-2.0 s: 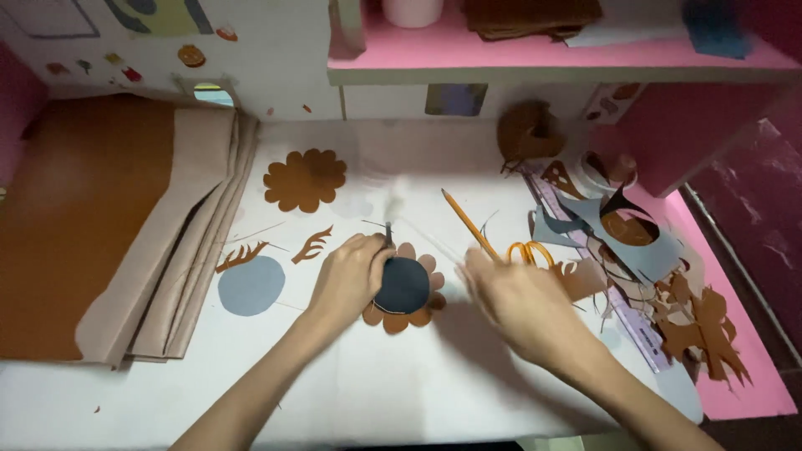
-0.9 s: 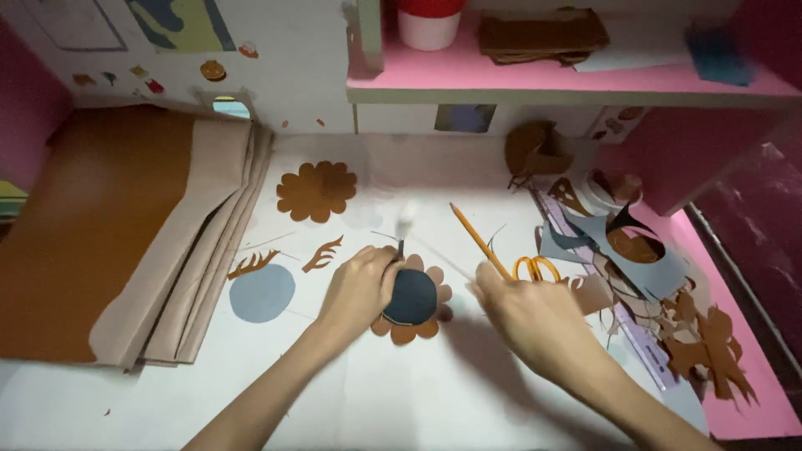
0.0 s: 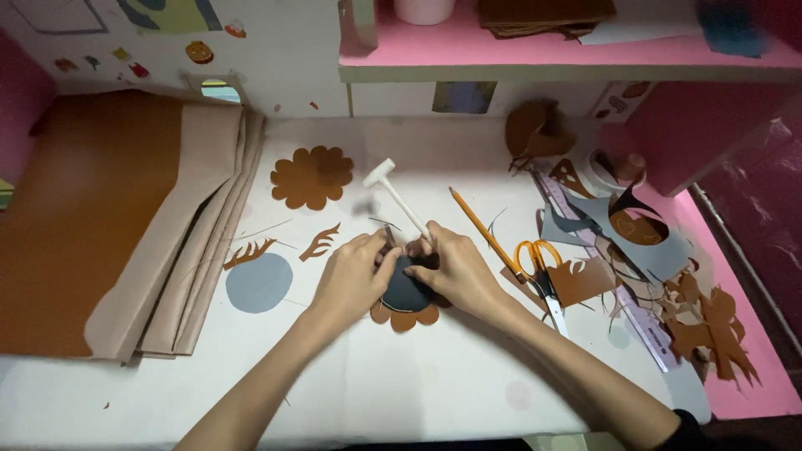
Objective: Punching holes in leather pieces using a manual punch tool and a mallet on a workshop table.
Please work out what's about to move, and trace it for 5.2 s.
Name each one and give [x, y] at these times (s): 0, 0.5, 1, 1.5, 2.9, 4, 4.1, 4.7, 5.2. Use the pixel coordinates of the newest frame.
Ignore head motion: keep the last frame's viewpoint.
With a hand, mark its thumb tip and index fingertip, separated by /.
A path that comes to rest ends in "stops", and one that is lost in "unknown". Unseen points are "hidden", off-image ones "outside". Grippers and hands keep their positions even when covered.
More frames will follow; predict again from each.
white mallet: [402, 204] [401, 211] [403, 212] [403, 210] [450, 224] [447, 235] [472, 214] [398, 205] [394, 220]
metal punch tool: [390, 241] [368, 234] [373, 236] [382, 237] [401, 238] [401, 238] [403, 243] [392, 243] [366, 234]
left hand: [396, 249]/[390, 247] [384, 243]/[387, 246] [384, 247]/[387, 245] [389, 251]/[389, 253] [399, 250]/[396, 260] [397, 251]/[396, 262] [399, 251]/[396, 259] [393, 254]/[386, 268] [378, 247]/[379, 255]
right hand: [409, 273]/[427, 256] [414, 273]/[429, 258] [413, 272]/[430, 259] [412, 274]/[430, 259] [506, 270]/[515, 266] [476, 275]/[497, 275] [491, 262]/[506, 268] [403, 269]/[419, 256] [407, 275]/[426, 270]

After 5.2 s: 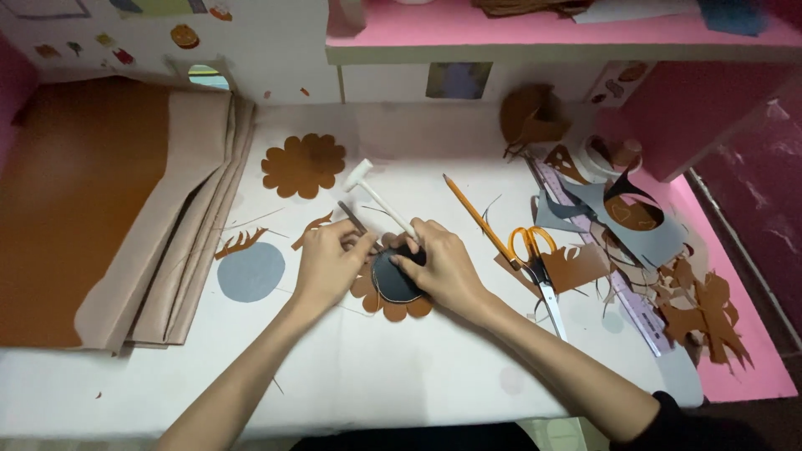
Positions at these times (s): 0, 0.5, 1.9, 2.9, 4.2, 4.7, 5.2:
white mallet: [386, 207] [385, 209] [384, 208] [385, 208] [435, 219] [423, 224] [436, 221]
metal punch tool: [357, 222] [357, 222] [364, 224] [366, 225] [383, 236] [383, 226] [385, 229]
left hand: [370, 234]/[371, 243] [366, 231]/[372, 237] [376, 234]/[379, 245] [376, 238]/[377, 248] [382, 246]/[380, 252] [387, 243]/[380, 255] [387, 244]/[378, 259]
right hand: [400, 263]/[418, 257] [401, 261]/[418, 258] [403, 262]/[420, 259] [404, 261]/[421, 258] [498, 267]/[505, 258] [478, 268]/[494, 258] [483, 261]/[492, 263]

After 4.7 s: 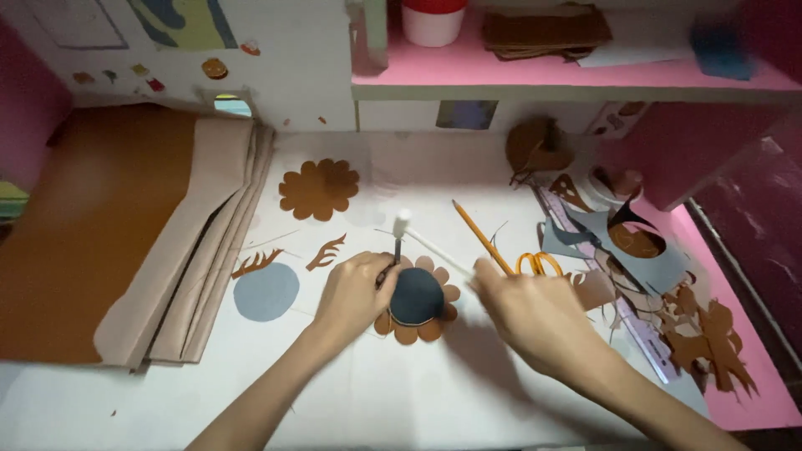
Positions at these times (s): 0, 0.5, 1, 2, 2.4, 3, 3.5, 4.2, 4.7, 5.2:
white mallet: [437, 252] [449, 249] [456, 209] [409, 233] [409, 233] [451, 198] [549, 178] [450, 246] [447, 254] [451, 245]
metal punch tool: [397, 253] [399, 256] [395, 256] [374, 252] [380, 254] [403, 256] stops
left hand: [401, 270]/[394, 281] [402, 270]/[392, 285] [400, 270]/[394, 277] [385, 264]/[390, 263] [392, 265]/[393, 267] [401, 270]/[396, 277] [402, 271]/[397, 275] [402, 270]/[394, 280] stops
right hand: [490, 297]/[506, 287] [495, 289]/[503, 291] [465, 265]/[471, 270] [416, 299]/[432, 285] [416, 298]/[431, 284] [468, 238]/[452, 275] [519, 261]/[524, 276] [490, 290]/[507, 288] [488, 295]/[509, 294] [480, 290]/[498, 292]

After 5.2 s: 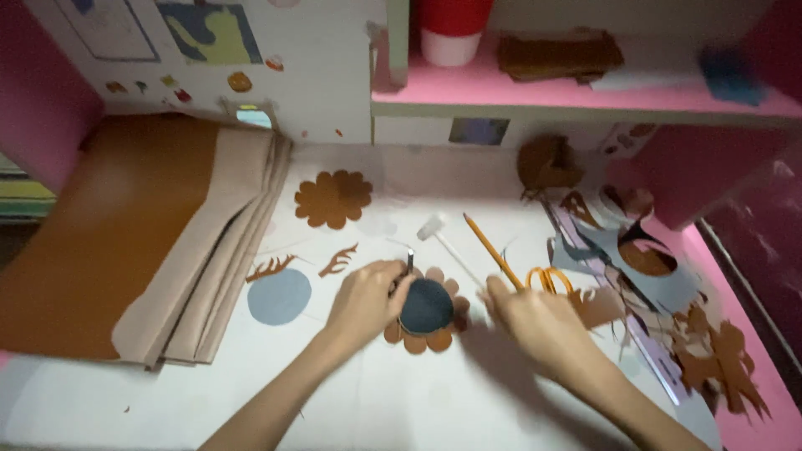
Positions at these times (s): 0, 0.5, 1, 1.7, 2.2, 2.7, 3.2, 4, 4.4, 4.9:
white mallet: [459, 257] [419, 246] [421, 246] [420, 246] [432, 242] [477, 247] [454, 259] [472, 240] [458, 268] [453, 272]
metal punch tool: [410, 264] [400, 268] [378, 261] [386, 264] [408, 266] [409, 266] [408, 263] [410, 274] [411, 272] [412, 268]
left hand: [408, 281]/[399, 293] [407, 282]/[400, 286] [395, 274]/[398, 278] [397, 275]/[401, 275] [410, 279]/[406, 284] [412, 279]/[406, 281] [411, 279]/[403, 290] stops
right hand: [487, 302]/[505, 304] [425, 305]/[441, 295] [427, 307]/[445, 296] [426, 308]/[445, 298] [438, 285]/[455, 293] [516, 298]/[522, 306] [502, 302]/[520, 295] [511, 294]/[522, 288] [521, 308]/[519, 298] [498, 306]/[506, 287]

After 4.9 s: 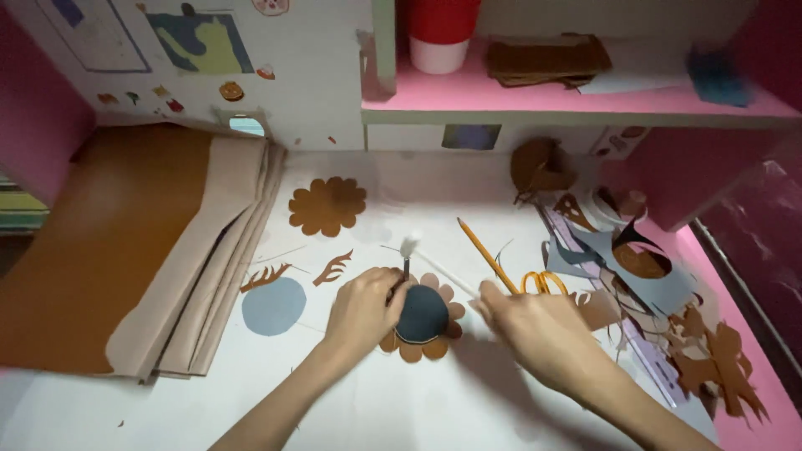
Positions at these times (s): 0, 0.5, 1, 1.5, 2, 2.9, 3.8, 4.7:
white mallet: [446, 273] [412, 244] [410, 249] [411, 246] [413, 248] [441, 276] [446, 280] [555, 246]
metal punch tool: [406, 269] [394, 270] [375, 266] [378, 266] [394, 269] [406, 268] [413, 277] [403, 269]
right hand: [492, 306]/[499, 286] [418, 307]/[430, 292] [420, 309]/[435, 298] [420, 308]/[437, 297] [419, 309]/[437, 297] [502, 307]/[506, 303] [496, 311]/[511, 318] [526, 301]/[524, 299]

